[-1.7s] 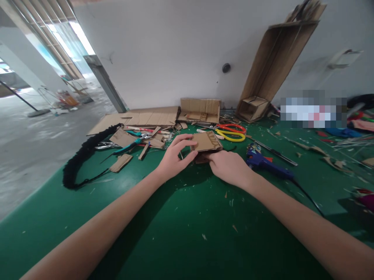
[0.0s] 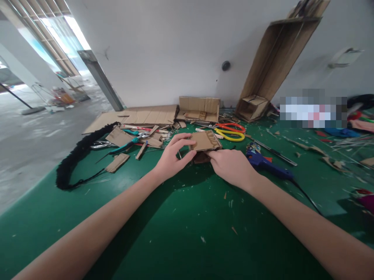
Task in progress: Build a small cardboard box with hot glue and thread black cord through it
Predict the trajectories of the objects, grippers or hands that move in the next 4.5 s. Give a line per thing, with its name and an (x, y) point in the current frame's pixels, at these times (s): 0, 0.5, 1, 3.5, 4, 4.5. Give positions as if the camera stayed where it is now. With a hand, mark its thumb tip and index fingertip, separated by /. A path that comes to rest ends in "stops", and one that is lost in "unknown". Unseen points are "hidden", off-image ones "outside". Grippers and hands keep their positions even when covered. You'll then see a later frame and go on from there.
shallow open cardboard tray: (199, 109) (199, 109) (199, 109) (197, 104) (196, 101) (196, 100)
left hand: (194, 151)/(196, 143) (195, 152)/(196, 143) (194, 151)/(196, 143) (186, 117)/(191, 116) stops
right hand: (214, 157)/(206, 157) (212, 162)/(205, 164) (251, 131)/(236, 137) unknown

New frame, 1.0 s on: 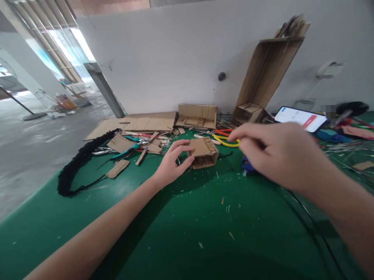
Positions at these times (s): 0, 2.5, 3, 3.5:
shallow open cardboard tray: (197, 116) (194, 112) (194, 110) (194, 109)
left hand: (191, 158)/(193, 150) (184, 125)/(189, 123) stops

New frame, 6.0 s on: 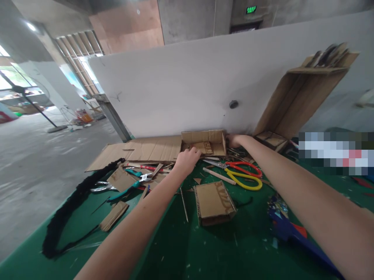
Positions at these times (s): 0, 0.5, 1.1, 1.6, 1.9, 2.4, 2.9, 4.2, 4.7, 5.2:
shallow open cardboard tray: (203, 143) (202, 144) (201, 144) (202, 146) (203, 147) (206, 148) (206, 148) (204, 150) (204, 149) (209, 165)
bundle of clear glue sticks: hidden hidden hidden (212, 130) (213, 129) (211, 129) (212, 129) (202, 123) (167, 105) (140, 146)
left hand: (192, 157)/(197, 155) (190, 159)/(194, 157) (191, 159)/(194, 157) (192, 161)/(194, 160) (190, 160)/(194, 159) (196, 130)/(198, 119) (203, 130)/(204, 122) (182, 115)/(184, 115) (138, 106)/(141, 104) (141, 165)/(141, 169)
right hand: (222, 142)/(223, 139) (221, 139)/(221, 137) (225, 140)/(226, 136) (226, 137)/(228, 134) (227, 135)/(230, 131) (224, 135)/(227, 131) (222, 135)/(222, 131) (227, 150)/(228, 145) (225, 147)/(227, 142) (222, 152)/(219, 141)

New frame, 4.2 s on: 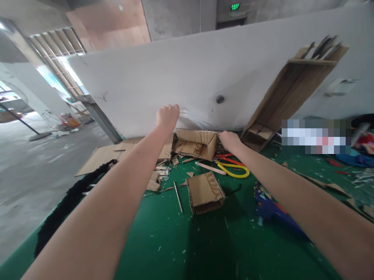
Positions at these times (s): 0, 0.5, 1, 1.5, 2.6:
shallow open cardboard tray: (196, 145) (196, 144) (197, 157) stops
bundle of clear glue sticks: (192, 119) (155, 102) (129, 143) (167, 190) (140, 143)
left hand: (172, 112)/(174, 111) (125, 104)/(128, 103) (131, 162)/(132, 167) (172, 245)/(179, 241) (128, 151)/(124, 149)
right hand: (217, 144)/(218, 139) (215, 141)/(217, 136) (210, 144)/(207, 134) (156, 188)/(155, 194) (295, 237)/(277, 222)

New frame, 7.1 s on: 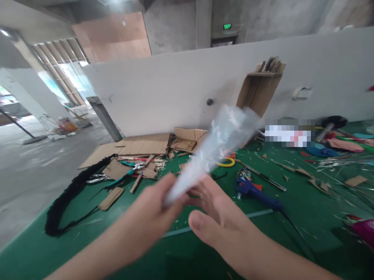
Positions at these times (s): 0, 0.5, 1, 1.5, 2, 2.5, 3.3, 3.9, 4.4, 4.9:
bundle of clear glue sticks: (207, 156) (129, 187) (120, 190) (112, 188) (112, 193) (107, 200) (115, 194) (120, 191) (115, 198) (115, 198)
teal-handled pliers: (127, 172) (127, 172) (127, 172) (127, 172) (127, 172) (127, 172) (127, 172) (127, 172) (127, 168) (121, 151)
left hand: (184, 198)/(183, 192) (125, 191)/(124, 186) (114, 190)/(113, 190) (116, 186)/(112, 183) (126, 189)/(134, 179) (115, 196)/(127, 195) (130, 185)/(141, 181) (124, 190)/(128, 177) (126, 175)/(128, 169) (124, 165)/(127, 159)
right hand: (186, 216)/(184, 177) (225, 222)/(217, 210) (226, 238)/(215, 230) (224, 239)/(213, 233) (225, 243)/(212, 234) (226, 244)/(212, 234) (225, 245)/(212, 234) (227, 247)/(214, 238) (227, 247)/(216, 242) (228, 230)/(218, 228)

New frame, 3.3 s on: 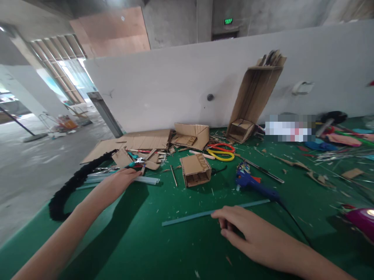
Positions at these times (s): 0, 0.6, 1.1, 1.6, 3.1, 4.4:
single clear glue stick: (216, 212) (216, 212) (216, 212) (216, 211) (214, 208) (261, 145)
teal-handled pliers: (133, 162) (133, 162) (129, 160) (123, 143) (127, 166) (127, 166)
left hand: (133, 177)/(143, 174) (126, 182)/(130, 171) (128, 168)/(130, 163) (126, 158)/(129, 153) (158, 181)/(163, 181) (164, 184)/(167, 175)
right hand: (224, 230)/(211, 221) (226, 232)/(213, 225) (226, 232)/(216, 228) (227, 217)/(217, 216) (228, 210)/(220, 209) (278, 164)/(271, 157)

